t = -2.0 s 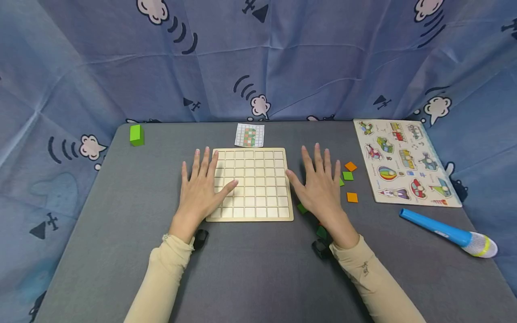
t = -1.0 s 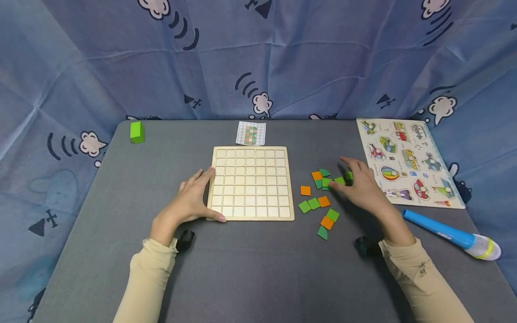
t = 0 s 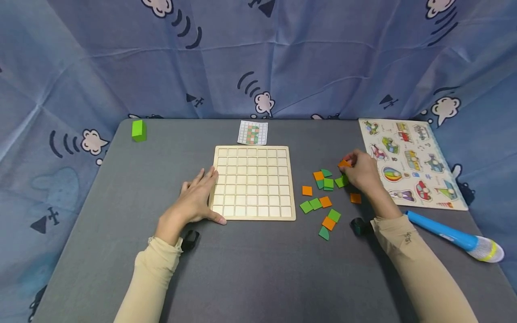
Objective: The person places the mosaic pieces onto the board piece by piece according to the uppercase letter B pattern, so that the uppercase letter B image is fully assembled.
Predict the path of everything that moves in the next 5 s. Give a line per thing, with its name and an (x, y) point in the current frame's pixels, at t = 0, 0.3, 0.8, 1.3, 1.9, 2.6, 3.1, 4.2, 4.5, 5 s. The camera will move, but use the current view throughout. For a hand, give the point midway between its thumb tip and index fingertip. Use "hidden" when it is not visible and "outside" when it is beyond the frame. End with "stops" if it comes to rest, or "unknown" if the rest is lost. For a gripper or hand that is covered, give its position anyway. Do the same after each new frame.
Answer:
orange square tile: (345, 164) (318, 160) (264, 164) (244, 161) stops
green square tile: (315, 204) (315, 204) (315, 204) (315, 204) (315, 204) (315, 204) (315, 204) (316, 203) (311, 188) (274, 168)
right hand: (351, 164) (326, 159) (274, 162) (255, 159) (252, 159) (277, 163) (317, 171) (324, 205) (317, 190) (284, 166)

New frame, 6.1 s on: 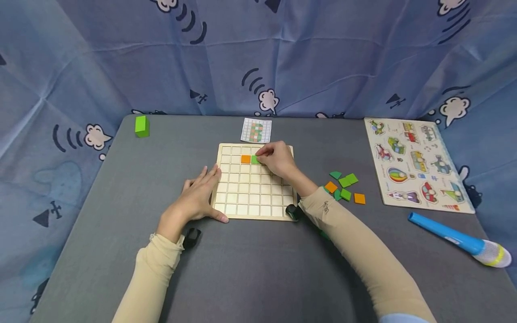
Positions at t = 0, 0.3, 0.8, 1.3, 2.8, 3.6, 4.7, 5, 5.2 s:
teal quarter-circle tile: (335, 175) (335, 175) (335, 175) hidden (299, 166) (269, 158) stops
right hand: (265, 157) (266, 158) (283, 162) (319, 169) (309, 167) (280, 157) (278, 161) (283, 163) (289, 167)

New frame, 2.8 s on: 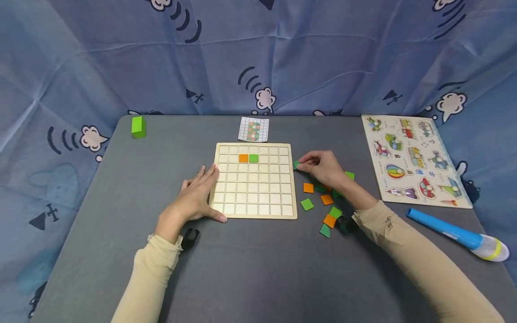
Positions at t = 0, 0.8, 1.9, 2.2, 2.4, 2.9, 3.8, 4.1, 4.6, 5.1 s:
teal quarter-circle tile: (296, 164) (266, 156) stops
green square tile: (307, 205) (307, 205) (307, 205) (307, 205) (307, 205) (307, 205) (307, 205) (307, 204) (293, 180) (264, 169)
right hand: (307, 165) (277, 156) (275, 159) (281, 162) (287, 165) (311, 173) (319, 200) (315, 205) (303, 180) (275, 167)

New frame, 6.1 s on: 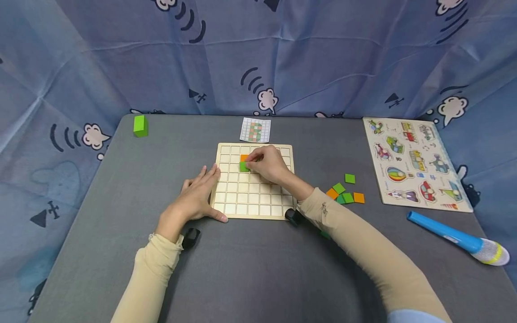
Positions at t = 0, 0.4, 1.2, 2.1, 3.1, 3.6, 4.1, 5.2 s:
orange square tile: (332, 194) (332, 194) (332, 194) (332, 194) (333, 194) (330, 190) (294, 177) (264, 168)
right hand: (254, 164) (255, 166) (296, 167) (342, 182) (339, 195) (333, 192) (305, 177) (275, 165)

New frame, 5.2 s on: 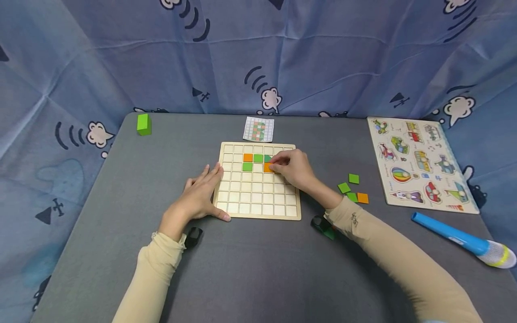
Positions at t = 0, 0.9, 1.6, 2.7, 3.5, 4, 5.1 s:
teal quarter-circle tile: (322, 196) (322, 196) (322, 196) (316, 200) (302, 184) (288, 178) (268, 177)
right hand: (278, 165) (292, 174) (316, 184) (324, 202) (306, 187) (292, 181) (277, 175)

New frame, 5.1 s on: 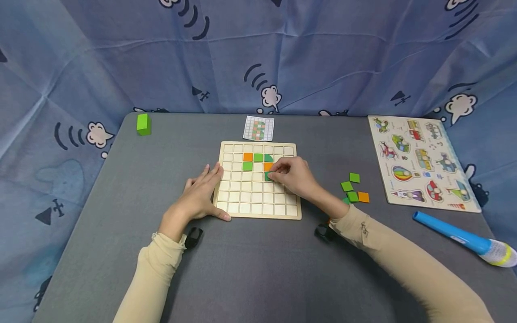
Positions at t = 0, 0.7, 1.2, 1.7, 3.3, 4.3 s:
green square tile: (347, 187) (347, 187) (347, 187) hidden (346, 187) (331, 179)
right hand: (278, 174) (279, 174) (284, 173) (309, 177) (347, 186) (338, 180)

